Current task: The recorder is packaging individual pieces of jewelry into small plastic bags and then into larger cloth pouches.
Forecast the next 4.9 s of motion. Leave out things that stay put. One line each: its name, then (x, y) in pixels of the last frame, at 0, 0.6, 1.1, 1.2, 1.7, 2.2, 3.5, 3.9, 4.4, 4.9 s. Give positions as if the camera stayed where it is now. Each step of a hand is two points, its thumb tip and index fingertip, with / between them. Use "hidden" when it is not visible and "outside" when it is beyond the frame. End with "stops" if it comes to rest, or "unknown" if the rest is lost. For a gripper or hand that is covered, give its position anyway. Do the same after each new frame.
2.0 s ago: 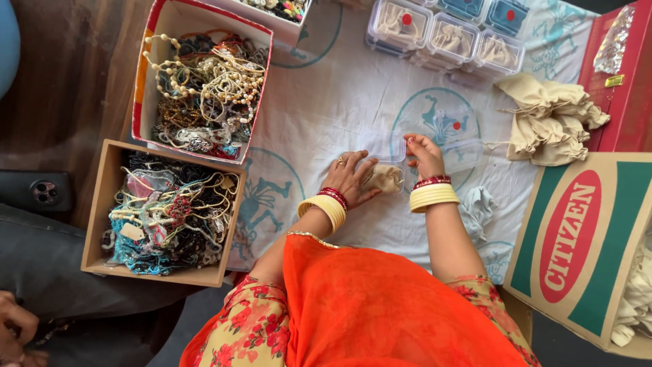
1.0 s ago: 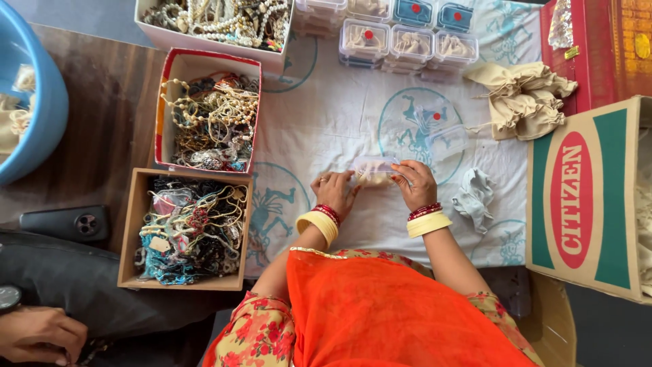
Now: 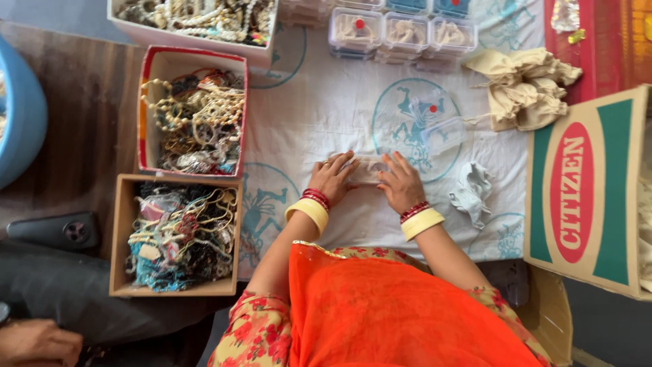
clear plastic box: (367, 170) (365, 161) (407, 146) (423, 126) outside outside outside stops
beige drawstring pouch: (367, 171) (363, 161) (405, 145) (420, 126) outside outside outside stops
clear plastic box with red dot: (440, 124) (440, 124) (440, 124) (440, 124) (440, 124) (440, 124) (421, 118) (367, 146) (377, 150) (398, 151)
pale blue wiping cloth: (472, 193) (472, 193) (472, 193) (472, 193) (472, 193) (472, 193) (472, 193) (472, 193) (456, 168) (400, 163)
left hand: (354, 187)/(356, 162) (355, 179)/(352, 149) (335, 151)/(320, 136) (336, 151)/(321, 137) (343, 156)/(330, 143) (343, 159)/(331, 147) (337, 157)/(325, 144) (350, 174)/(335, 143) (367, 185)/(357, 153) (383, 188)/(376, 155)
right hand: (379, 184)/(381, 174) (379, 174)/(383, 164) (401, 163)/(421, 147) (417, 146)/(431, 136) (483, 3)/outside (472, 5)/outside (416, 148)/(440, 113) (425, 160)/(400, 150) (445, 185)/(450, 165) (401, 169)/(405, 158)

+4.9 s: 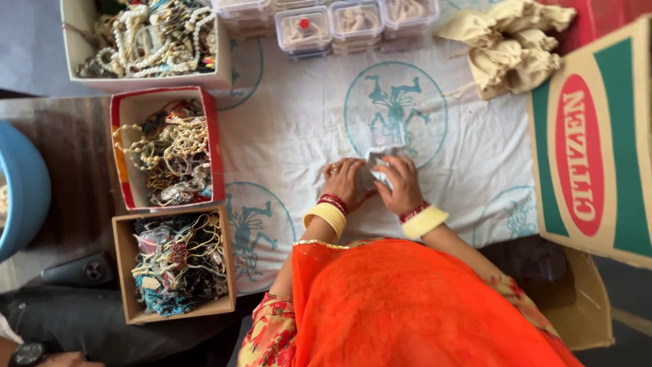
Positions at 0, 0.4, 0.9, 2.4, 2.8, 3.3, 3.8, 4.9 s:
clear plastic box with red dot: (382, 151) (371, 149) (365, 157) (366, 164) (365, 171) (360, 164) (370, 183) (376, 176)
pale blue wiping cloth: (379, 166) (377, 164) (389, 168) hidden (434, 156) (384, 139) (396, 154) (434, 172)
left hand: (374, 191)/(361, 157) (371, 191)/(363, 158) (375, 194)/(368, 161) (375, 196)/(370, 161) (371, 196)/(371, 163) (373, 198)/(369, 184) (371, 197)/(368, 181) (374, 193)/(367, 166)
right hand: (384, 171)/(385, 159) (379, 172)/(376, 165) (394, 176)/(386, 167) (395, 182)/(397, 183) (429, 153)/(421, 158) (390, 149)/(376, 141) (402, 157)/(386, 158) (433, 162)/(417, 151)

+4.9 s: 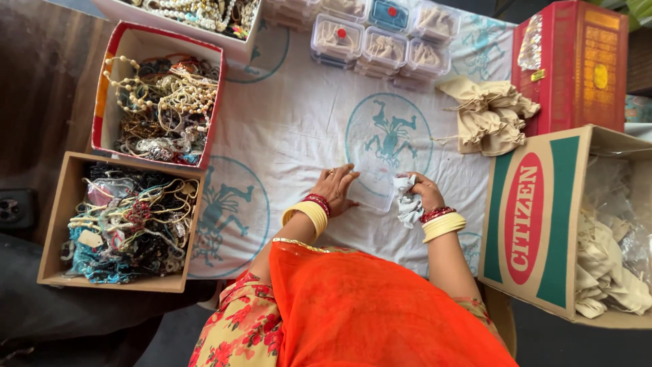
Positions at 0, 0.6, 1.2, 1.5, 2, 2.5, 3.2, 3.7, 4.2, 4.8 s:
clear plastic box with red dot: (375, 186) (370, 189) (366, 190) (358, 187) (356, 187) (365, 186) stops
pale blue wiping cloth: (409, 199) (413, 190) (389, 181) (368, 179) (364, 187) (396, 163) (355, 197) (356, 198) (357, 200) (382, 208)
left hand: (355, 204)/(355, 178) (354, 204)/(359, 173) (355, 207)/(354, 167) (352, 205)/(353, 166) (352, 204)/(353, 166) (356, 204)/(356, 165) (349, 202)/(348, 158) (353, 204)/(347, 160) (350, 203)/(350, 162) (353, 204)/(360, 174)
right hand: (410, 189)/(398, 177) (420, 183)/(416, 174) (382, 184)/(388, 173) (367, 197)/(365, 181) (375, 191)/(366, 177) (394, 184)/(407, 163) (362, 203)/(359, 186) (364, 202)/(358, 186) (366, 204)/(358, 191) (387, 212)/(376, 202)

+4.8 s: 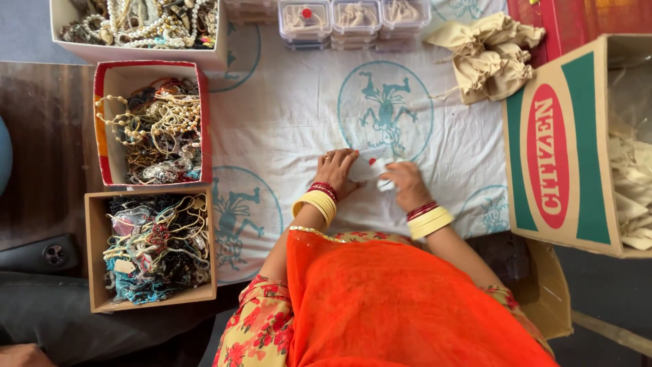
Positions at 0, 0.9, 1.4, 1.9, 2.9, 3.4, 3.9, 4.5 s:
clear plastic box with red dot: (370, 164) (373, 157) (375, 156) (372, 155) (371, 154) (367, 156) (368, 152) (375, 148)
pale blue wiping cloth: (387, 182) (382, 143) (387, 138) (378, 138) (384, 141) (374, 135) (370, 139) (373, 191)
left hand: (358, 185)/(357, 153) (371, 176)/(356, 144) (371, 180)/(357, 155) (368, 180)/(354, 155) (369, 179)/(354, 154) (368, 182)/(353, 154) (362, 178)/(351, 153) (362, 174)/(358, 142)
right hand: (394, 186)/(380, 178) (386, 159)/(383, 138) (389, 148)/(382, 135) (390, 155)/(376, 137) (398, 153)/(382, 137) (384, 149)/(373, 129) (385, 149)/(373, 131) (388, 187)/(381, 173)

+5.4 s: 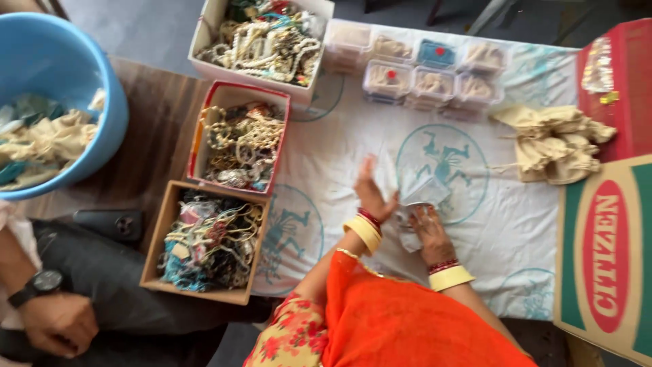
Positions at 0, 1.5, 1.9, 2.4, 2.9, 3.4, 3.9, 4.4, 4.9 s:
clear plastic box with red dot: (425, 194) (420, 189) (413, 196) (429, 194) (415, 180) (421, 208) (425, 195) stops
pale blue wiping cloth: (409, 232) (449, 197) (433, 187) (454, 242) (468, 245) (517, 229) (485, 216) (460, 206) (437, 211)
left hand: (397, 192)/(387, 159) (412, 211)/(403, 178) (406, 214)/(407, 188) (430, 214)/(418, 187) (417, 203)/(439, 184) (409, 227)/(415, 217) (401, 224)/(398, 208) (410, 222)/(412, 188) (411, 222)/(414, 189)
right hand: (427, 230)/(409, 214) (448, 196)/(449, 195) (420, 205)/(417, 187) (456, 234)/(450, 229) (446, 241)/(441, 236) (442, 212)/(443, 207) (419, 211)/(419, 208) (427, 214)/(424, 211) (416, 216)/(406, 210)

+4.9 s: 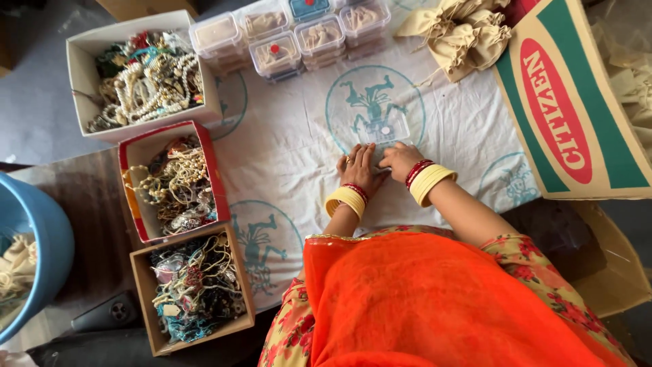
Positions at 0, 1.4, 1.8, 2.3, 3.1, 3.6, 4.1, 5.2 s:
clear plastic box with red dot: (382, 140) (375, 134) (372, 128) (379, 132) (379, 134) (376, 134) (377, 136) (383, 139)
pale blue wiping cloth: (383, 158) (465, 147) stops
beige drawstring pouch: (419, 23) (434, 10) (433, 20) (394, 104) (388, 146) (380, 148) (373, 149) (387, 155)
left hand: (386, 174)/(372, 143) (378, 165)/(365, 154) (378, 161)/(365, 152) (382, 163)/(364, 144) (384, 177)/(390, 157) (385, 168)/(377, 153) (381, 159)/(367, 143) (385, 161)/(382, 155)
right hand: (390, 165)/(379, 165) (431, 40)/(429, 23) (428, 55)/(430, 36) (411, 110)/(393, 99) (410, 157)/(431, 124) (400, 166)/(397, 147) (387, 157)/(384, 142) (396, 148)/(410, 125)

